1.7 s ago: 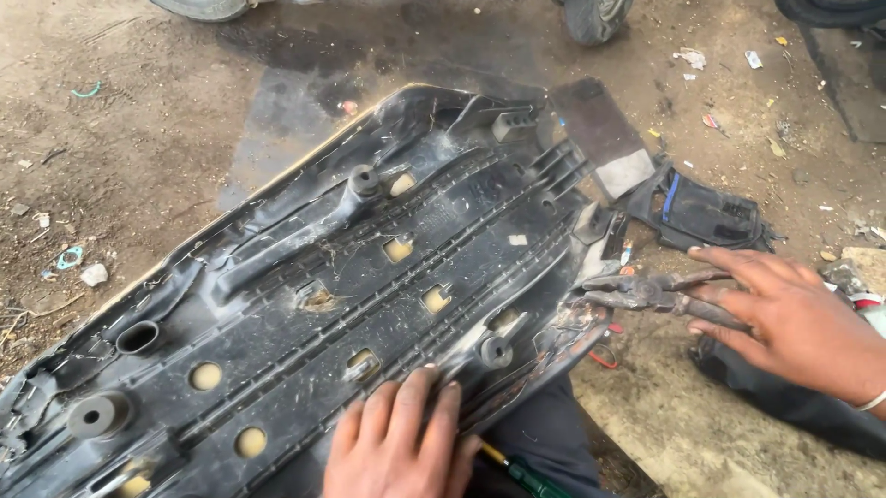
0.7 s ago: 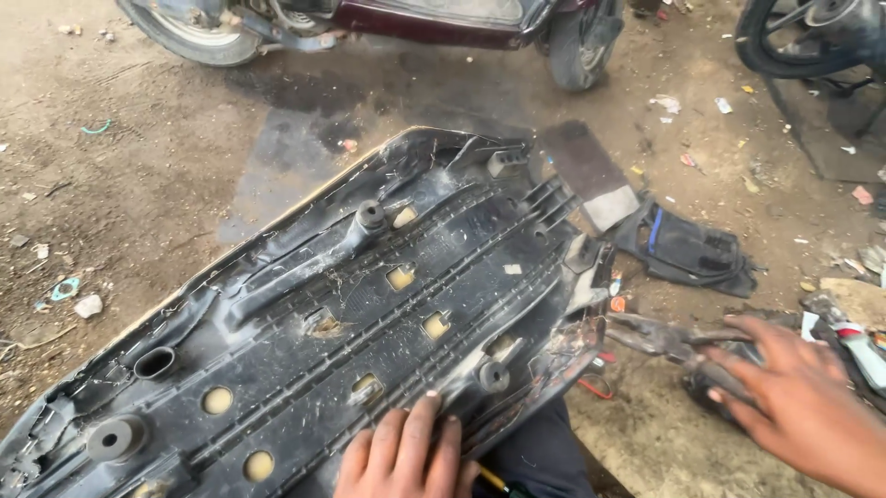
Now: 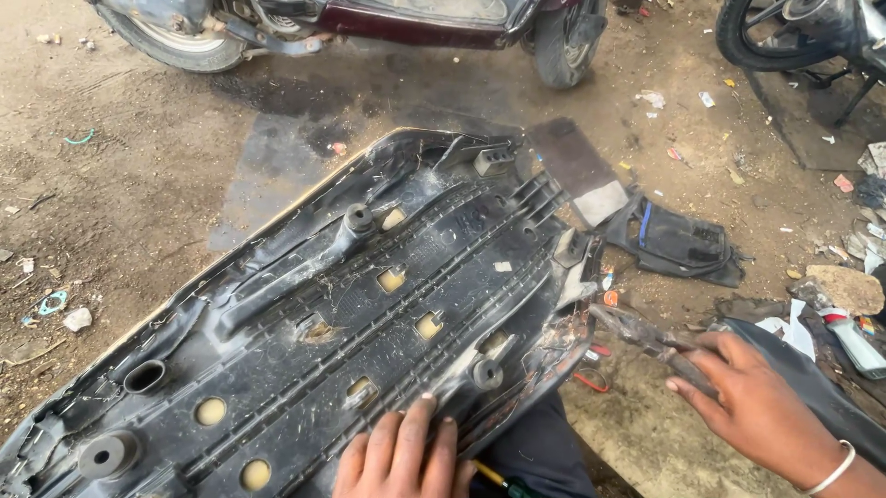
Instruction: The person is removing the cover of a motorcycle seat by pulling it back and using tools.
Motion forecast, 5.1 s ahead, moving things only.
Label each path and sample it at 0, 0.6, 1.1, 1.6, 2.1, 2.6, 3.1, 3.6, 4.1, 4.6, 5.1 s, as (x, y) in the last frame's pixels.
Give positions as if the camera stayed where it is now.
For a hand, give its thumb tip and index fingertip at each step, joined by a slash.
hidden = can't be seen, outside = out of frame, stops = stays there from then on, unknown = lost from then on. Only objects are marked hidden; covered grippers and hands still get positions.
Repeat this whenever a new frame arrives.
black motorcycle seat: (336, 357) (333, 350) (312, 334) (312, 329) (309, 332) (310, 333) (309, 332) (311, 328) (309, 329) (309, 328) (295, 313)
metal pliers: (660, 346) (673, 359) (644, 404) (642, 407) (657, 399) (663, 382) (638, 428) (649, 394) (648, 375) (641, 405) (653, 413)
left hand: (470, 467)/(443, 424) (415, 444)/(410, 421) (336, 461)/(360, 439) (346, 458)/(364, 431) (341, 460)/(359, 435) (345, 462)/(361, 435) (349, 455)/(356, 435) (347, 453)/(357, 433) (346, 455)/(354, 432) (332, 445)/(341, 426) (276, 424)/(283, 413)
right hand: (666, 388)/(672, 354) (659, 405)/(643, 396) (642, 444)/(651, 418) (637, 445)/(654, 427) (645, 445)/(624, 447) (669, 432)/(669, 395) (634, 464)/(626, 478) (634, 437)/(639, 403) (656, 424)/(671, 396) (638, 446)/(654, 451) (637, 439)/(654, 419)

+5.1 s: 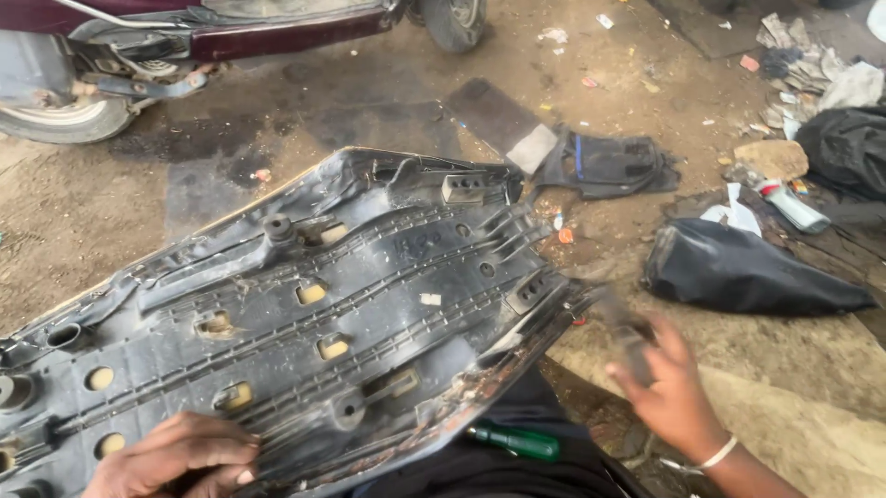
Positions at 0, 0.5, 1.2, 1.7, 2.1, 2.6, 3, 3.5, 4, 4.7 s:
black motorcycle seat: (235, 357) (238, 367) (240, 364) (238, 364) (236, 365) (236, 358) (237, 354) (197, 363) (180, 370) (182, 366)
metal pliers: (626, 336) (619, 336) (640, 339) (644, 336) (621, 320) (631, 267) (623, 283) (648, 324) (631, 325) (620, 272)
left hand: (250, 473)/(252, 460) (262, 472)/(259, 459) (269, 477)/(269, 460) (261, 476)/(261, 462) (264, 471)/(260, 457) (266, 453)/(256, 442) (259, 454)/(250, 443) (131, 451)/(129, 444) (122, 436)/(122, 430) (125, 441)/(118, 439)
right hand: (616, 366)/(629, 341) (624, 378)/(635, 348) (645, 381)/(676, 383) (633, 364)/(615, 372) (621, 363)/(627, 346) (675, 290)/(654, 262) (643, 307)/(658, 301) (641, 353)/(625, 351) (639, 361)/(644, 351) (623, 305)/(631, 293)

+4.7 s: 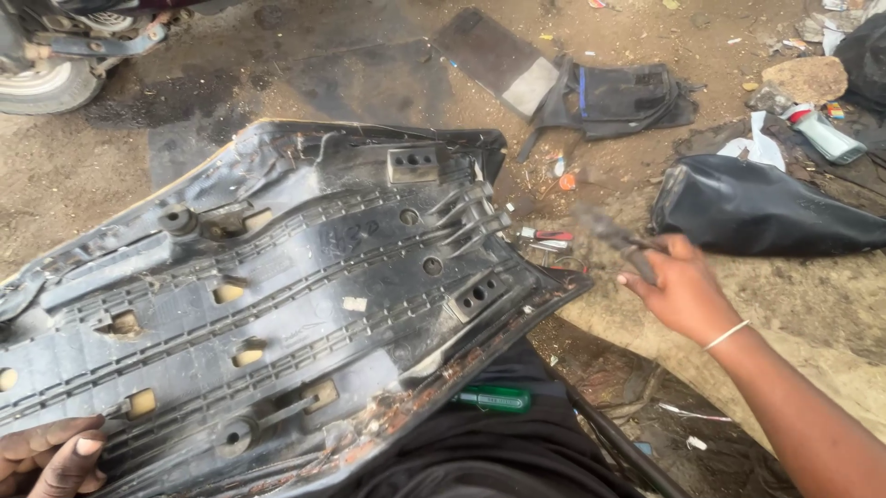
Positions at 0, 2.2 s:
metal pliers: (624, 243) (616, 296)
left hand: (97, 436)/(94, 432) (39, 428)/(43, 416)
right hand: (625, 284)/(637, 268) (608, 344)/(603, 309)

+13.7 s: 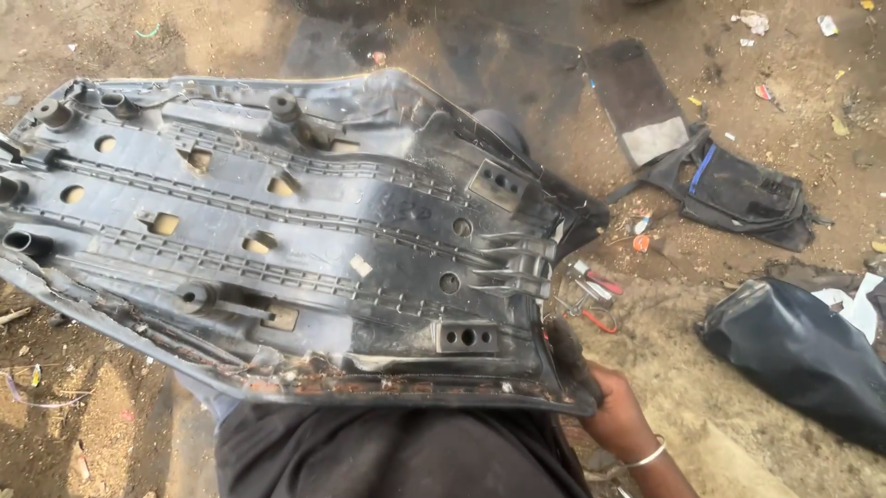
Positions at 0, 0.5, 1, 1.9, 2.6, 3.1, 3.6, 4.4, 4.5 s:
black motorcycle seat: hidden hidden (186, 204) (198, 236) (243, 222) (249, 227) (243, 230) (240, 219) (247, 215)
metal pliers: (572, 362) (616, 350) (604, 377) (534, 407) (585, 412) (629, 434) (595, 374) (610, 355) (615, 364)
right hand: (566, 391)/(565, 389) (602, 392)/(597, 396) (603, 404)/(589, 369) (568, 458)/(549, 414) (604, 480)/(604, 461) (620, 464)/(635, 426) (590, 439)/(608, 400) (645, 422)/(653, 373) (625, 429)/(639, 411)

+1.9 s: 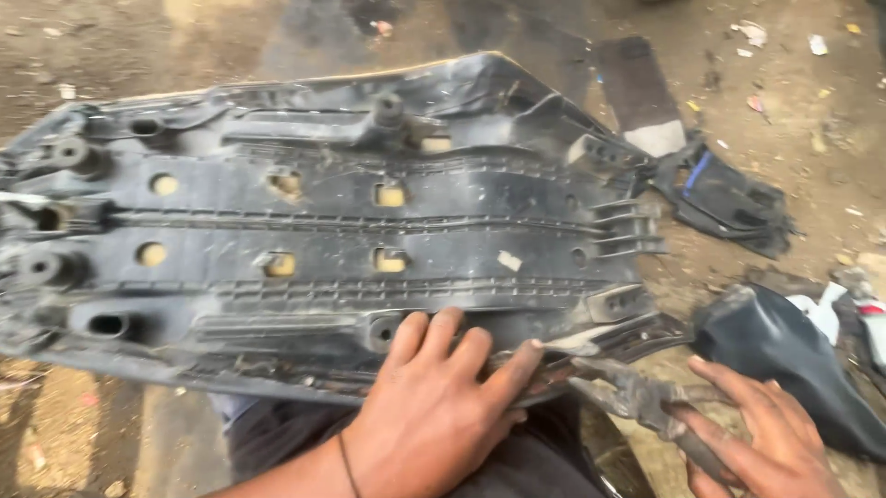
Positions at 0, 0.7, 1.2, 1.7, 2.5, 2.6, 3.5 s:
black motorcycle seat: (291, 225) (330, 210) (338, 217) (335, 220) (337, 209) (343, 205) (387, 199)
metal pliers: (662, 412) (688, 412) (738, 435) (735, 384) (728, 362) (737, 372) hidden
left hand: (513, 416)/(539, 340) (502, 381)/(514, 317) (515, 368)/(518, 313) (549, 392)/(528, 310) (520, 376)/(471, 283) (493, 341)/(448, 274) (325, 436)/(341, 380)
right hand: (702, 461)/(687, 421) (720, 478)/(709, 458) (732, 462)/(743, 427) (735, 446)/(751, 409) (781, 428)/(776, 382) (760, 435)/(761, 416) (624, 414)/(636, 363)

